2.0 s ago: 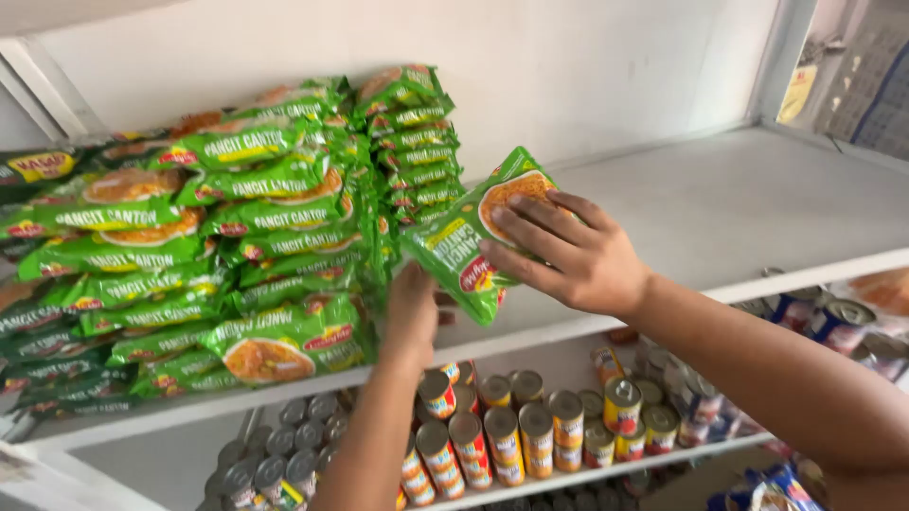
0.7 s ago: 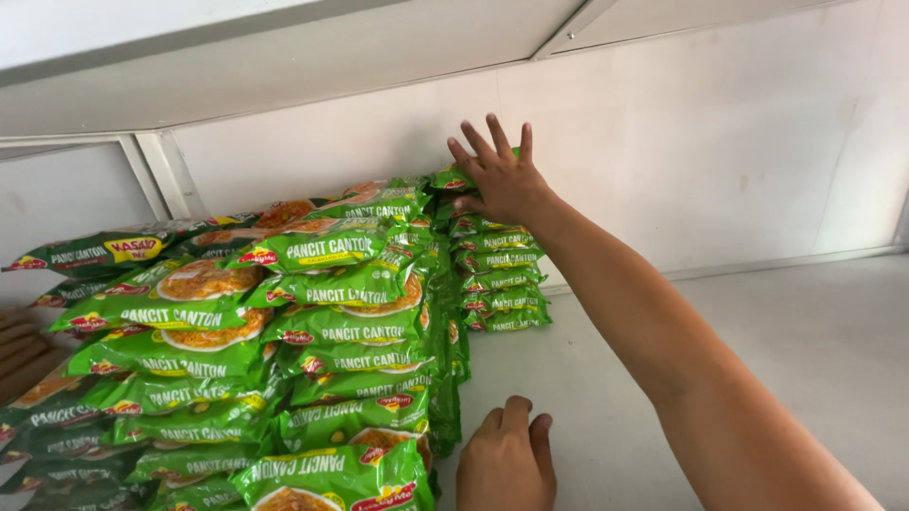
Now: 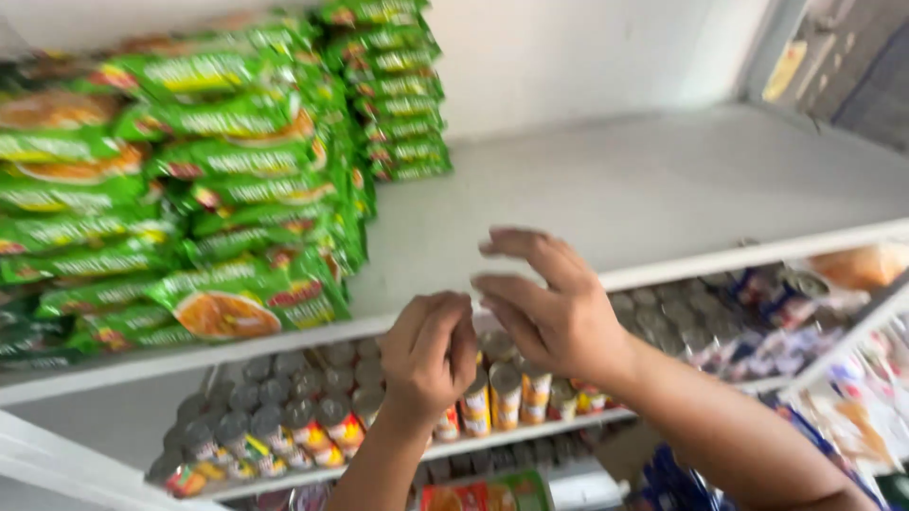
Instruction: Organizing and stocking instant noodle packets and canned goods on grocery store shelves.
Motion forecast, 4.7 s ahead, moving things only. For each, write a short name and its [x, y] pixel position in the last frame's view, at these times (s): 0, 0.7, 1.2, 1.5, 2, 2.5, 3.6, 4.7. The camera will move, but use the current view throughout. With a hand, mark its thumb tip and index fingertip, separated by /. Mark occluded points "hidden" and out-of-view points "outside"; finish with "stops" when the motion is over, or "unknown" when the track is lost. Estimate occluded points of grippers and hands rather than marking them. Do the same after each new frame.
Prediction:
green Pancit Canton noodle packet: hidden hidden outside outside [528, 501] [515, 433] [412, 203] [413, 195]
left hand: [460, 311]/[462, 302] outside outside outside [524, 504]/[504, 481] [487, 433]/[474, 419] [431, 264]/[404, 249] [428, 259]/[417, 250]
right hand: [490, 301]/[482, 279] outside/[537, 506] outside outside [549, 490]/[546, 475] [529, 460]/[572, 382] [443, 225]/[430, 217] [479, 283]/[481, 244]

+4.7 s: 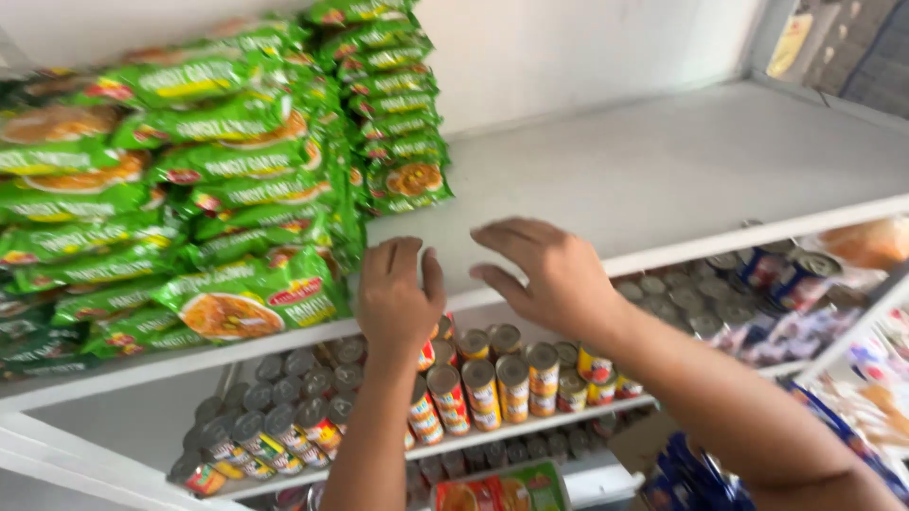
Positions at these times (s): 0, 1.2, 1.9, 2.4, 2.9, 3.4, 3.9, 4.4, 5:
green Pancit Canton noodle packet: hidden outside [536, 501] [531, 506] [495, 413] [505, 247] [422, 143] [401, 169] [404, 165]
left hand: [428, 253]/[418, 244] outside [534, 494]/[521, 478] [509, 508]/[496, 494] [466, 443]/[459, 417] [418, 289]/[414, 277] [421, 250]/[411, 254] stops
right hand: [478, 273]/[479, 235] outside outside/[559, 498] outside/[541, 470] [535, 486]/[593, 414] [527, 302]/[527, 268] [441, 176]/[435, 140] [427, 197]/[415, 174] [422, 178]/[417, 136]

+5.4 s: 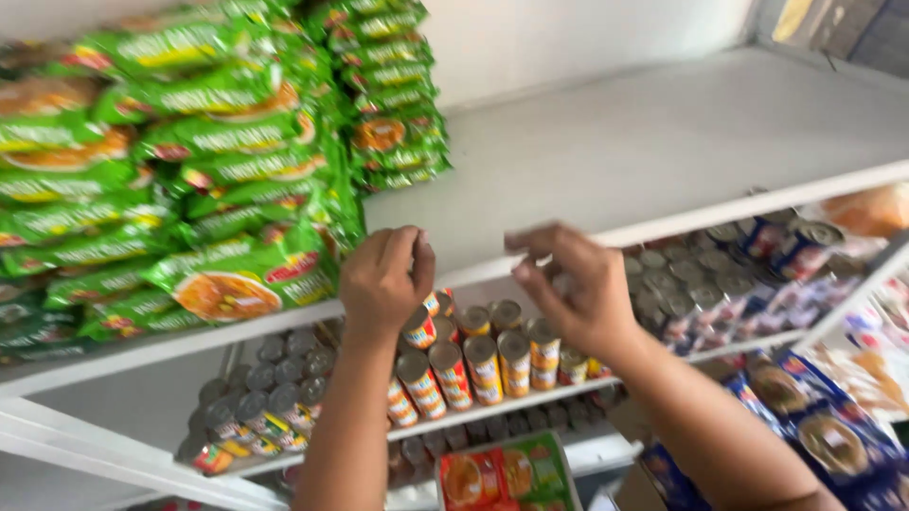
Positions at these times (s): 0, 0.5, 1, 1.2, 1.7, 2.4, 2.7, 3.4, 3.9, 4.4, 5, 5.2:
green Pancit Canton noodle packet: [533, 470] [533, 470] [533, 470] [527, 464] [529, 473] [547, 467] [528, 449] [530, 455] [522, 448] [512, 447] [493, 411] [494, 353]
left hand: [421, 236]/[415, 236] [538, 454]/[539, 446] [539, 491]/[533, 451] [544, 489]/[527, 432] [546, 475]/[538, 456] [523, 462]/[477, 433] [495, 465]/[485, 459] [490, 463]/[484, 449] [483, 457]/[471, 444] [488, 452]/[477, 446] [473, 403]/[458, 395] [446, 341]/[444, 318]
right hand: [521, 267]/[516, 248] [580, 468]/[577, 450] outside outside outside [585, 438]/[546, 437] [554, 460]/[527, 444] [540, 494]/[521, 462] [531, 492]/[519, 467] [533, 492]/[525, 453] [534, 469]/[502, 450] [540, 411]/[507, 398]

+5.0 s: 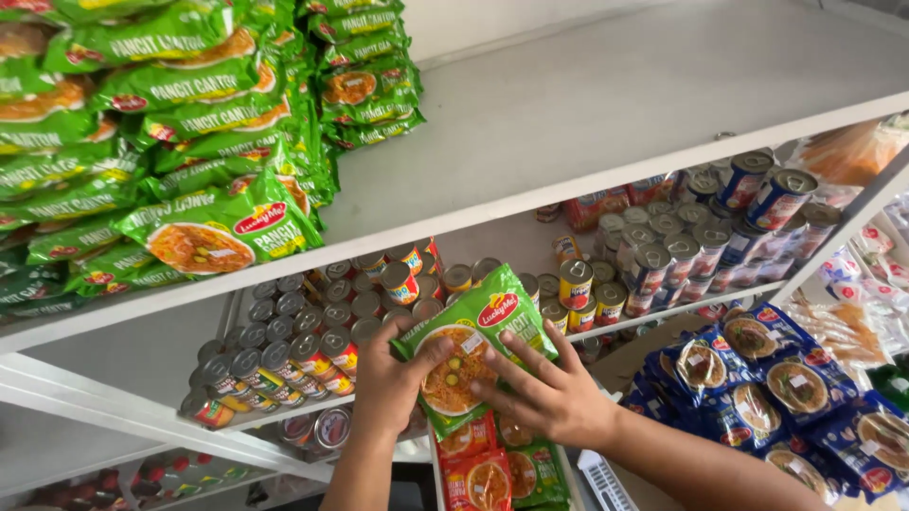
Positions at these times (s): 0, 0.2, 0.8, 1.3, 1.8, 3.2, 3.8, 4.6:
green Pancit Canton noodle packet: [472, 351] [464, 295] [378, 67] [349, 75] [338, 86] stops
green Pancit Canton noodle packet: hidden hidden hidden hidden hidden [529, 446] [534, 451] [497, 388]
left hand: [449, 339]/[436, 334] [416, 277]/[418, 258] [379, 200]/[377, 185] [386, 200]/[384, 184] [381, 198]/[377, 184] [520, 442]/[519, 430] [540, 455]/[530, 435] [481, 373]/[477, 368]
right hand: [506, 398]/[475, 380] [507, 342]/[474, 329] [428, 122]/[391, 81] [393, 121]/[348, 84] [385, 87]/[355, 37] [558, 434]/[553, 427] [558, 458]/[563, 446] [518, 411]/[513, 396]

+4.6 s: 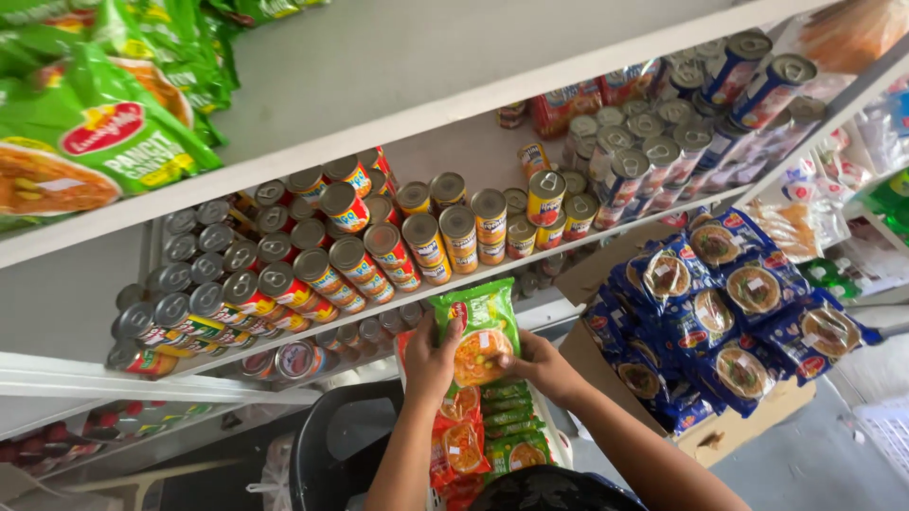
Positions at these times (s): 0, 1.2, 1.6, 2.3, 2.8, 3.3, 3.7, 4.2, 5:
green Pancit Canton noodle packet: [477, 334] [440, 269] [429, 193] outside outside outside outside stops
left hand: [458, 321]/[453, 313] [382, 272]/[380, 261] [340, 189]/[357, 201] [295, 110]/[290, 101] [299, 115]/[295, 109] [300, 112]/[294, 110] [288, 107]/[284, 101] [436, 282]/[437, 276] [487, 359]/[495, 349]
right hand: [500, 355]/[493, 336] [475, 329]/[540, 283] [464, 249]/[421, 216] outside outside outside outside [493, 281]/[487, 272] [523, 366]/[522, 362]

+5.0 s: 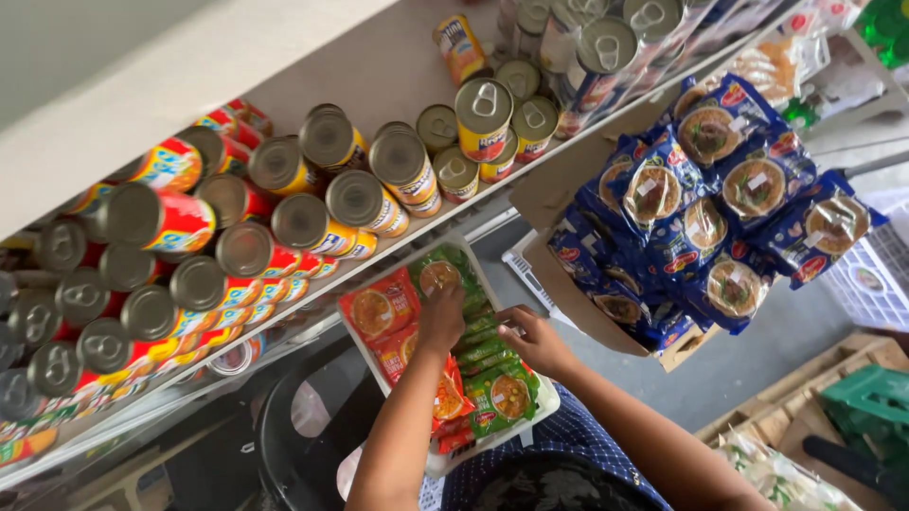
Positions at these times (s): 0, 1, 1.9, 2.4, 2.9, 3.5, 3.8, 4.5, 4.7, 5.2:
green Pancit Canton noodle packet: [446, 280] [447, 309] [394, 360] [310, 438] hidden hidden hidden hidden hidden hidden
left hand: [454, 309]/[462, 296] [432, 315]/[425, 316] [310, 374]/[336, 380] [151, 481]/[211, 431] unknown
right hand: [498, 329]/[496, 319] [492, 304]/[484, 284] [465, 320]/[441, 334] outside unknown

